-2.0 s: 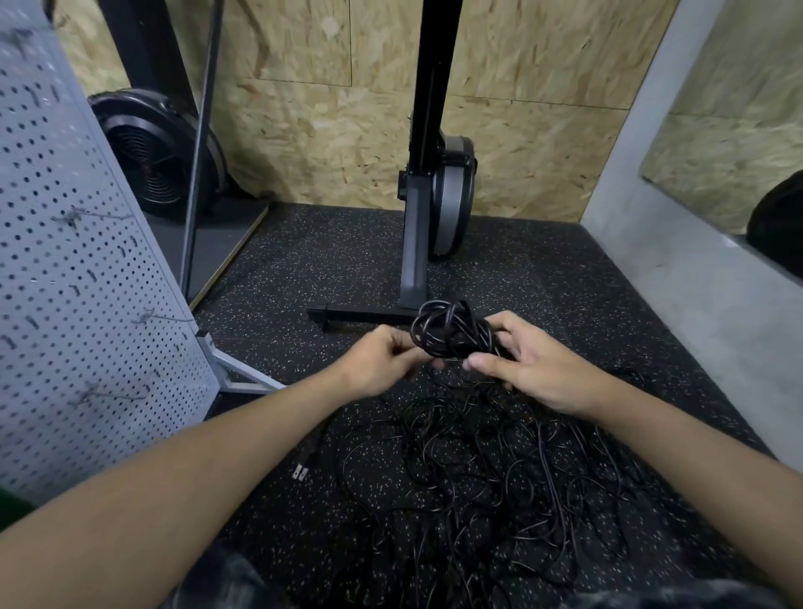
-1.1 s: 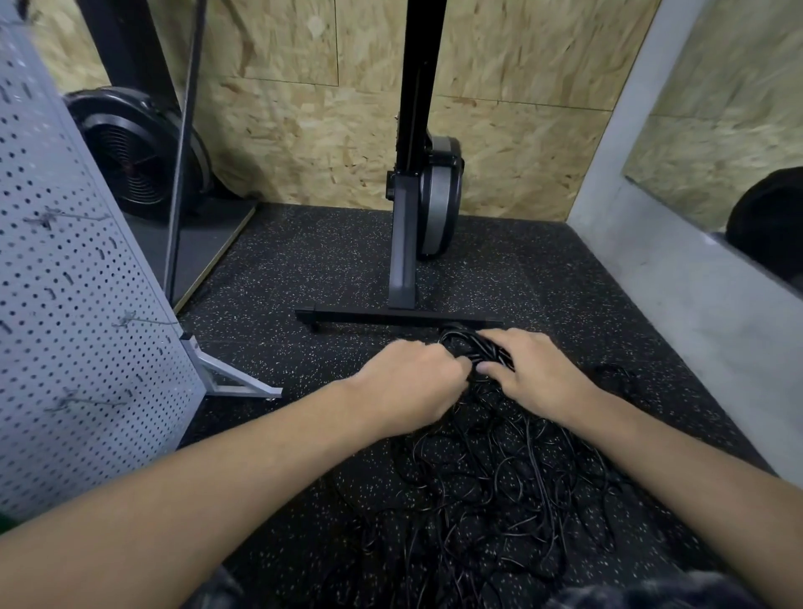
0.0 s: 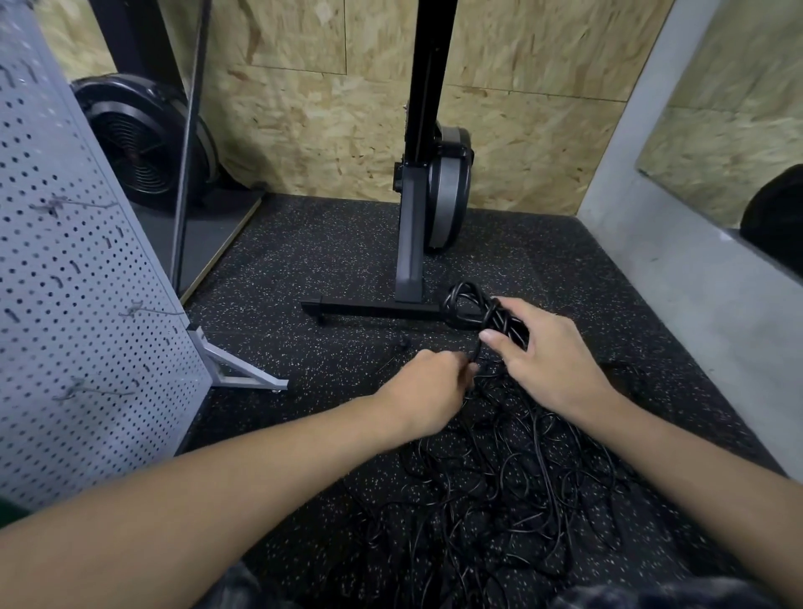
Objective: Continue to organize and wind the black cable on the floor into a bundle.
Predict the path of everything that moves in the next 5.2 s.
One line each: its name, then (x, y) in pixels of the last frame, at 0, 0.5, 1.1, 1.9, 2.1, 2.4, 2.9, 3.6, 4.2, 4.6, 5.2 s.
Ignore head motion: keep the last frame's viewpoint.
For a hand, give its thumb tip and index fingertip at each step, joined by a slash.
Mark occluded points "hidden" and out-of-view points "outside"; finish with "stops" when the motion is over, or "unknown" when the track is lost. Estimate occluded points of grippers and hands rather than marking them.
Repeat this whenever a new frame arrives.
black power cable: (484, 315) (486, 360) (438, 391) (443, 371) (444, 377) (450, 360) (454, 350) (455, 347) (461, 340) (466, 348) (463, 369)
left hand: (472, 362)/(462, 384) (474, 374)/(463, 362) (460, 363)/(440, 354) (441, 308)/(457, 335) (453, 320)/(438, 360) (451, 304)/(438, 341) (443, 336)/(437, 338) (449, 344)/(442, 338) (451, 351)/(451, 324) (455, 356)/(454, 327) (455, 337)/(449, 357)
right hand: (485, 333)/(492, 297) (477, 371)/(470, 335) (459, 412)/(449, 390) (459, 386)/(444, 323) (458, 389)/(441, 332) (456, 374)/(446, 315) (460, 375)/(457, 308) (467, 343)/(463, 339) (476, 333)/(468, 333) (478, 332)/(462, 342) (472, 345)/(456, 361)

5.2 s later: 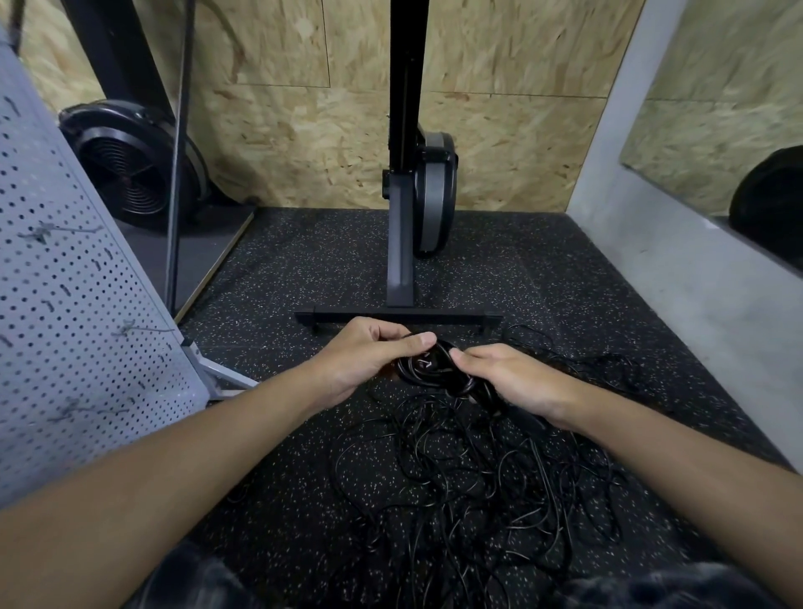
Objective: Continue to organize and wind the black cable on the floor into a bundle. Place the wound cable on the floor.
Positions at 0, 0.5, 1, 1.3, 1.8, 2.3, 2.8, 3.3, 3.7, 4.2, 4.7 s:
black power cable: (442, 369) (433, 349) (432, 381) (440, 368) (446, 381) (439, 377) (421, 398) (318, 406) (251, 428) (253, 461) (255, 471)
left hand: (430, 339)/(428, 358) (420, 328)/(421, 344) (424, 360)/(424, 373) (424, 339)/(405, 359) (435, 381)/(422, 368) (398, 369)/(374, 367) (396, 398)/(404, 385) (295, 410)/(294, 402) (236, 454)/(225, 446) (241, 496)/(237, 496) (324, 496)/(327, 484)
right hand: (448, 345)/(437, 362) (438, 356)/(432, 344) (445, 381)/(432, 369) (452, 367)/(444, 362) (434, 420)/(440, 399) (449, 412)/(445, 385) (431, 420)/(425, 385) (379, 424)/(376, 370) (364, 436)/(347, 395) (371, 487)/(364, 453) (389, 495)/(385, 465)

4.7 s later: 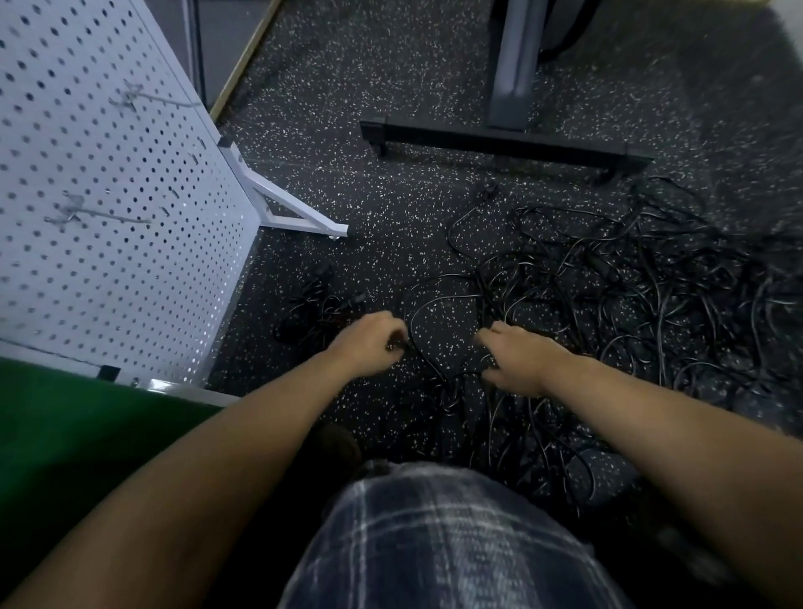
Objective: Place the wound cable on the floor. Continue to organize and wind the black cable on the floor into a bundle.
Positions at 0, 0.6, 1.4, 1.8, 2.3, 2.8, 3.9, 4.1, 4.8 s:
black power cable: hidden (453, 387) (560, 220) (782, 81) outside outside outside outside outside
left hand: (402, 353)/(404, 341) (443, 394)/(442, 391) (526, 192)/(546, 193) (758, 6)/(795, 6) unknown
right hand: (485, 369)/(479, 332) (489, 378)/(482, 344) (654, 305)/(652, 236) outside unknown

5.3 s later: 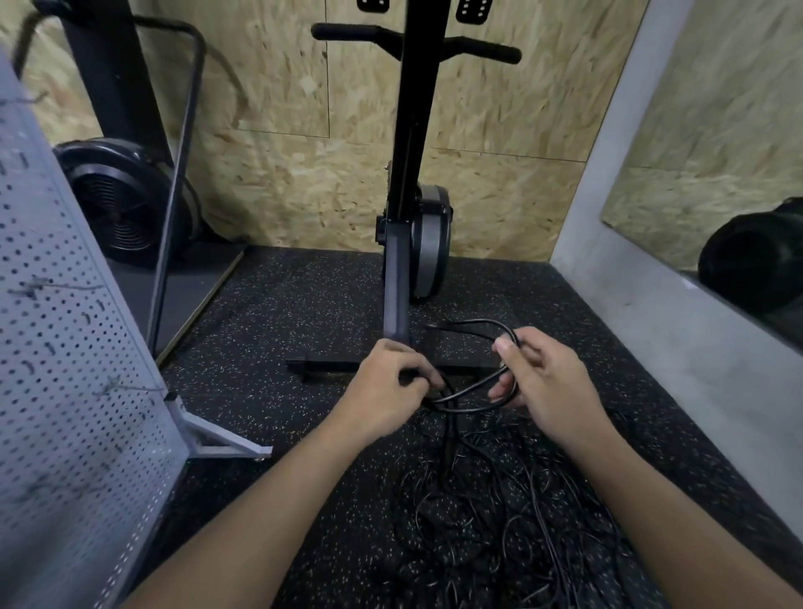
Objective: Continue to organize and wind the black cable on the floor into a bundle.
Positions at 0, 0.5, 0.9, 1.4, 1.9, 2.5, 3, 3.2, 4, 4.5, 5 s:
black power cable: (468, 374) (480, 373) (443, 364) (448, 379) (468, 393) (446, 385) (468, 395) (438, 404) (469, 420) (485, 437) (452, 396)
left hand: (423, 377)/(443, 380) (451, 391)/(451, 401) (416, 335)/(428, 342) (417, 401)/(421, 389) (475, 425)/(457, 436) (420, 350)/(430, 354) (475, 442)/(473, 451) (439, 387)/(449, 392) (463, 453)/(478, 478) (477, 490)/(486, 501) (455, 388)/(448, 398)
right hand: (503, 338)/(496, 355) (531, 329)/(509, 347) (444, 430)/(437, 420) (456, 373)/(451, 405) (479, 354)/(465, 377) (462, 407)/(449, 405) (487, 351)/(499, 326) (476, 384)/(461, 408) (459, 395)/(450, 394) (479, 360)/(478, 391) (461, 414)/(445, 416)

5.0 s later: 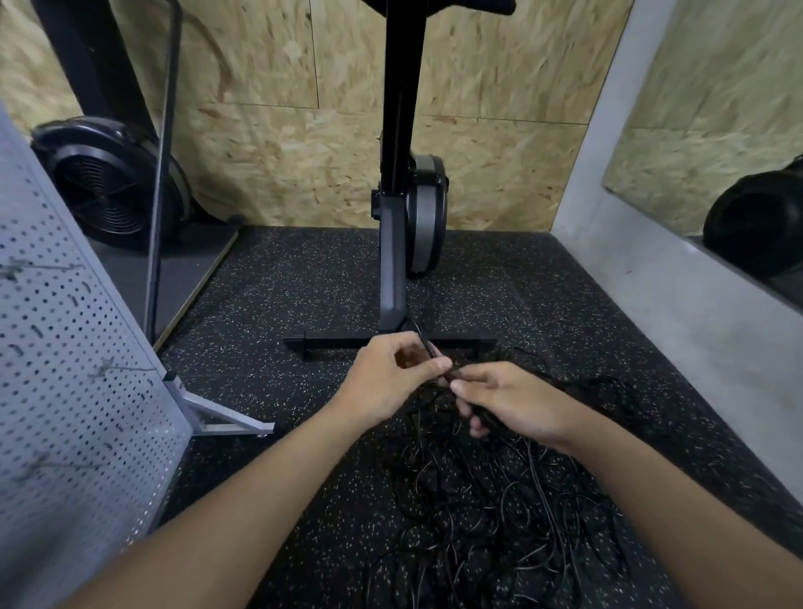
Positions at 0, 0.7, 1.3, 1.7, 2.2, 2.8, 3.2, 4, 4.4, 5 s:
black power cable: (442, 364) (443, 334) (458, 344) (493, 361) (462, 376) (440, 390) (443, 392) (444, 375) (439, 360) (459, 350)
left hand: (444, 356)/(438, 366) (425, 344)/(435, 330) (453, 338)/(444, 329) (447, 427)/(441, 422) (455, 399)/(461, 330) (437, 381)/(443, 358) (431, 398)/(449, 375) (421, 385)/(420, 378) (411, 337)/(412, 346) (413, 326)/(432, 343)
right hand: (451, 381)/(435, 384) (489, 342)/(466, 354) (456, 369)/(443, 393) (486, 347)/(468, 341) (466, 377)/(461, 394) (445, 399)/(452, 418) (451, 408)/(453, 417) (468, 378)/(473, 403) (449, 376)/(436, 372) (452, 359)/(448, 376)

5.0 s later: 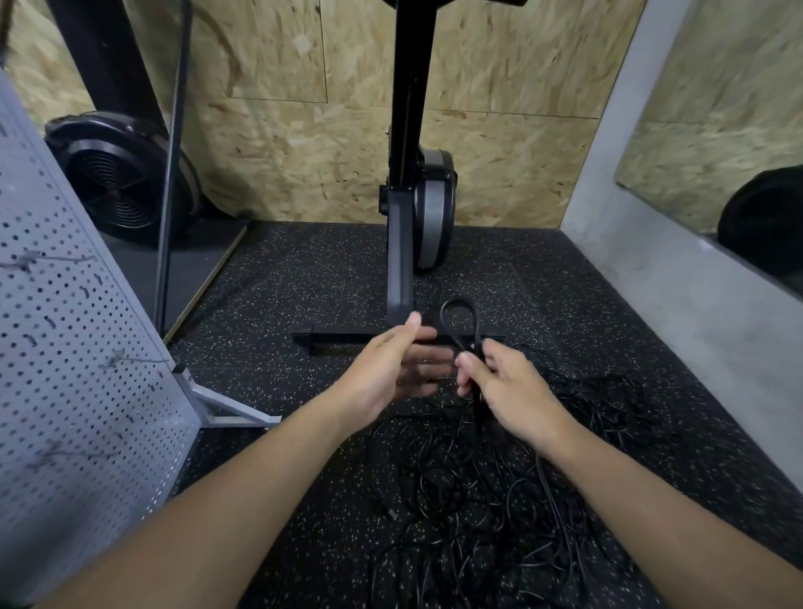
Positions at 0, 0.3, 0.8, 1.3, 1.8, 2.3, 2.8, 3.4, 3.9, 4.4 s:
black power cable: (468, 345) (494, 353) (477, 358) (440, 392) (458, 373) (478, 354) (468, 371) (485, 367) (499, 351) (507, 353)
left hand: (422, 321)/(441, 339) (454, 442)/(457, 437) (475, 394)/(460, 369) (456, 374)/(442, 361) (439, 366)/(435, 362) (420, 344)/(426, 349) (438, 341)/(460, 369) (462, 382)/(466, 411) (480, 464)/(478, 438) (459, 398)/(450, 399)
right hand: (461, 355)/(456, 371) (493, 332)/(478, 340) (488, 356)/(491, 379) (439, 377)/(433, 403) (466, 394)/(460, 404) (482, 361)/(473, 379) (467, 360)/(460, 377) (484, 352)/(465, 365) (494, 334)/(479, 343) (521, 342)/(526, 364)

